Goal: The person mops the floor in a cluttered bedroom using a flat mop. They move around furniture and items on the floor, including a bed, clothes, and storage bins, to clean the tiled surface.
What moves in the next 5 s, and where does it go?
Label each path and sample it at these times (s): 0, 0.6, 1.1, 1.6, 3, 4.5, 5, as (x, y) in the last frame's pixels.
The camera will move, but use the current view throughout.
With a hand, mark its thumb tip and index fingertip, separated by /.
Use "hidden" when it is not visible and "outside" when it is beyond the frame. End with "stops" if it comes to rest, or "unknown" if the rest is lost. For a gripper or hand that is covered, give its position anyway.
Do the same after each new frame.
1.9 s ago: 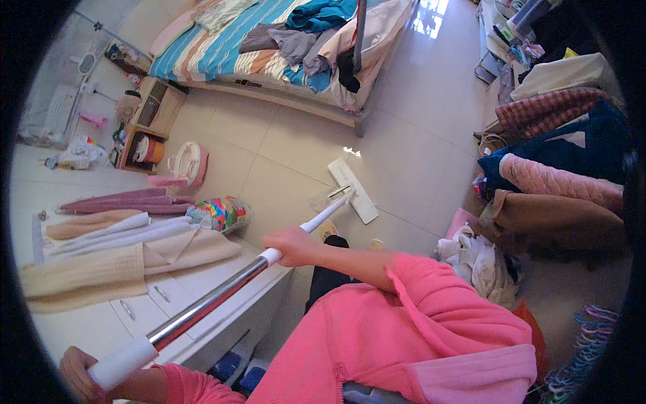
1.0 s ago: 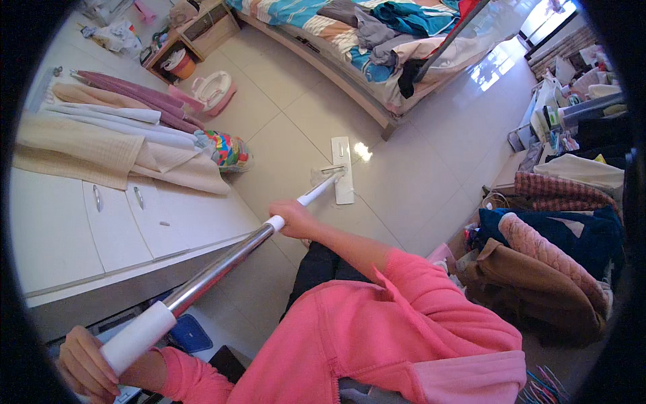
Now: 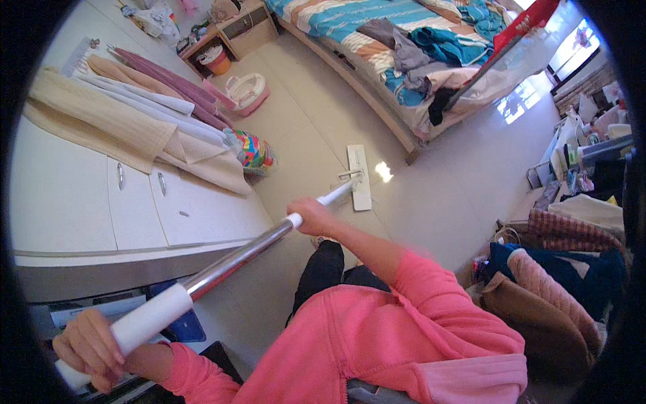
white flat mop with metal pole: (286, 226) (268, 117) (244, 79) (246, 37) (212, 27) (228, 15) (218, 15)
left hand: (106, 375)/(85, 361) (122, 137)/(112, 134) (111, 102)/(103, 92) (146, 18)/(144, 22) (116, 18)/(113, 24) (162, 14)/(158, 18) (133, 3)/(132, 5)
right hand: (295, 222)/(294, 216) (303, 142)/(304, 138) (275, 115)/(276, 108) (268, 78)/(269, 74) (226, 55)/(222, 55) (233, 38)/(234, 35) (224, 44)/(225, 40)

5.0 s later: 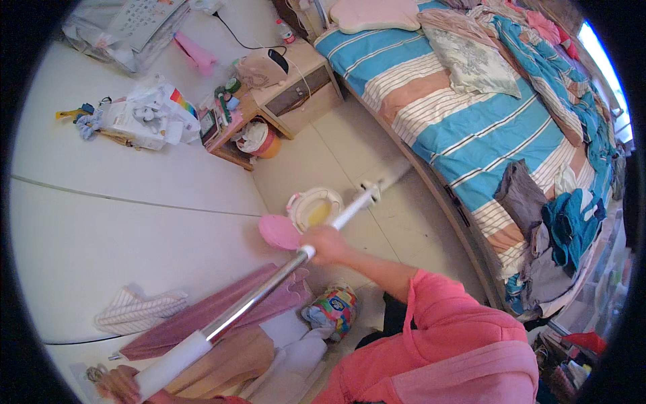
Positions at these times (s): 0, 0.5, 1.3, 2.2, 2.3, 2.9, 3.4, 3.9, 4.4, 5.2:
white flat mop with metal pole: (298, 260) (330, 160) (298, 242) (320, 287) (326, 273) (359, 350) (389, 340) (362, 390) (373, 348) (339, 359)
left hand: (111, 394)/(113, 394) (272, 270)/(265, 278) outside/(132, 403) outside outside outside outside outside outside outside
right hand: (306, 253)/(306, 246) (331, 157)/(327, 151) (298, 234)/(297, 224) (317, 265)/(317, 258) (322, 252)/(321, 246) (351, 307)/(353, 305) (379, 285)/(381, 285) (352, 341)/(355, 341) (358, 294)/(362, 292) (325, 307)/(329, 300)

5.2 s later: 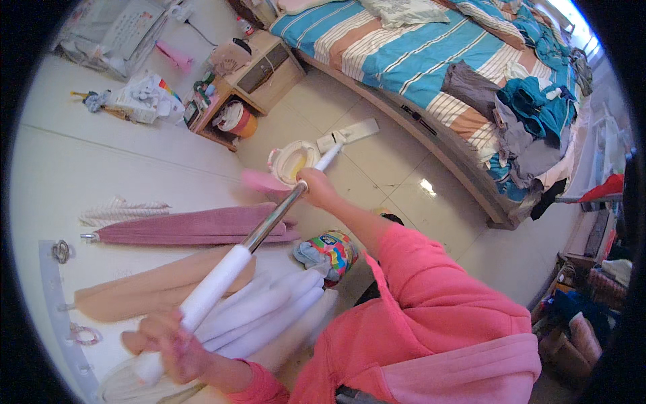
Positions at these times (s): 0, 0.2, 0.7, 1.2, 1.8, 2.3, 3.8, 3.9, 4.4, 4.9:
white flat mop with metal pole: (296, 194) (292, 242) (254, 261) (309, 265) (344, 269) (417, 320) (421, 370) (421, 367) (369, 343) (420, 397)
left hand: (157, 356)/(146, 348) (121, 395)/(119, 395) outside/(106, 397) unknown
right hand: (295, 197)/(296, 186) (297, 239)/(299, 229) (268, 251)/(265, 246) (317, 269)/(315, 261) (345, 245)/(340, 240) (392, 278)/(395, 277) (389, 321)/(393, 319) (388, 313)/(392, 312) (336, 292)/(335, 289) (387, 350)/(387, 349)

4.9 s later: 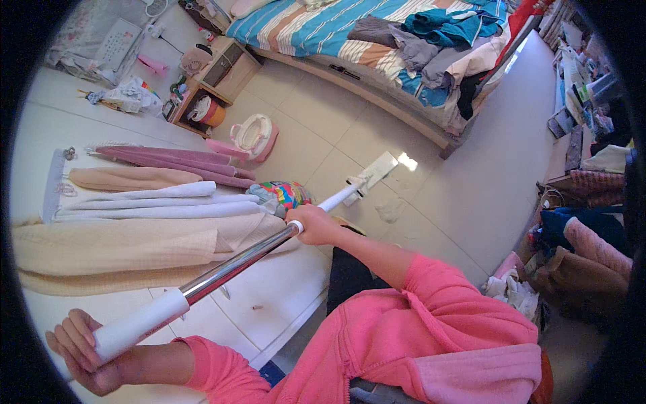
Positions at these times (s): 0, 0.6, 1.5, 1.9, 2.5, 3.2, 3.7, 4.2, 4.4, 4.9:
white flat mop with metal pole: (288, 232) (328, 231) (337, 397) (305, 378) (315, 396) (328, 392) (328, 384) (310, 371) (308, 342) (305, 354)
left hand: (67, 349)/(76, 355) (182, 403)/outside outside outside unknown
right hand: (295, 229)/(292, 224) (319, 208)/(321, 203) (340, 350)/(340, 349) (302, 332)/(298, 329) (316, 356)/(314, 354) (330, 361)/(326, 361) (324, 346)/(322, 346) (311, 334)/(305, 333) (304, 307)/(301, 306) (303, 323)/(302, 322)

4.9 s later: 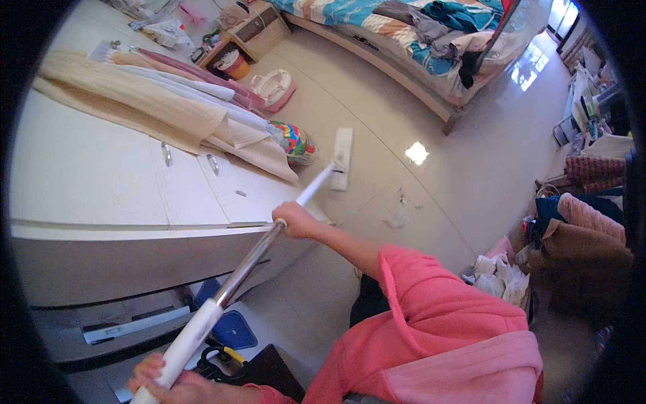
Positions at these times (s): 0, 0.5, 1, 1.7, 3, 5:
white flat mop with metal pole: (275, 230) (321, 263) (364, 196) (282, 333) (333, 336) (295, 297)
clear plastic wrapper: (397, 217) (397, 217) (397, 217) (392, 286) (386, 303) (386, 303)
left hand: (139, 372)/(145, 380) (101, 386)/(112, 394) (214, 328)/(201, 327) (87, 354)/(77, 339) (100, 346)/(90, 336) unknown
right hand: (281, 227)/(280, 225) (317, 257)/(317, 252) (352, 179)/(353, 174) (290, 294)/(293, 292) (352, 279)/(353, 282) (309, 296)/(310, 299)

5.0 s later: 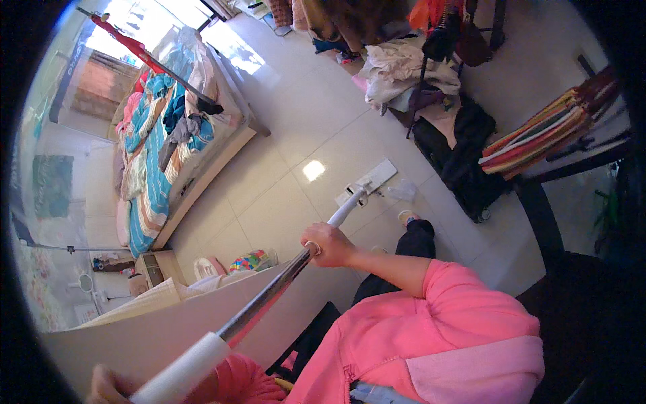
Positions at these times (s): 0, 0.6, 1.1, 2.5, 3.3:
white flat mop with metal pole: (303, 259) (333, 204) (419, 310) (364, 320) (453, 388)
clear plastic wrapper: (402, 192) (402, 192) (423, 200) (460, 243) (460, 243)
right hand: (305, 245)/(306, 243) (318, 190)/(316, 189) (376, 281)/(379, 275) (331, 269)/(340, 270) (406, 346)/(415, 346)

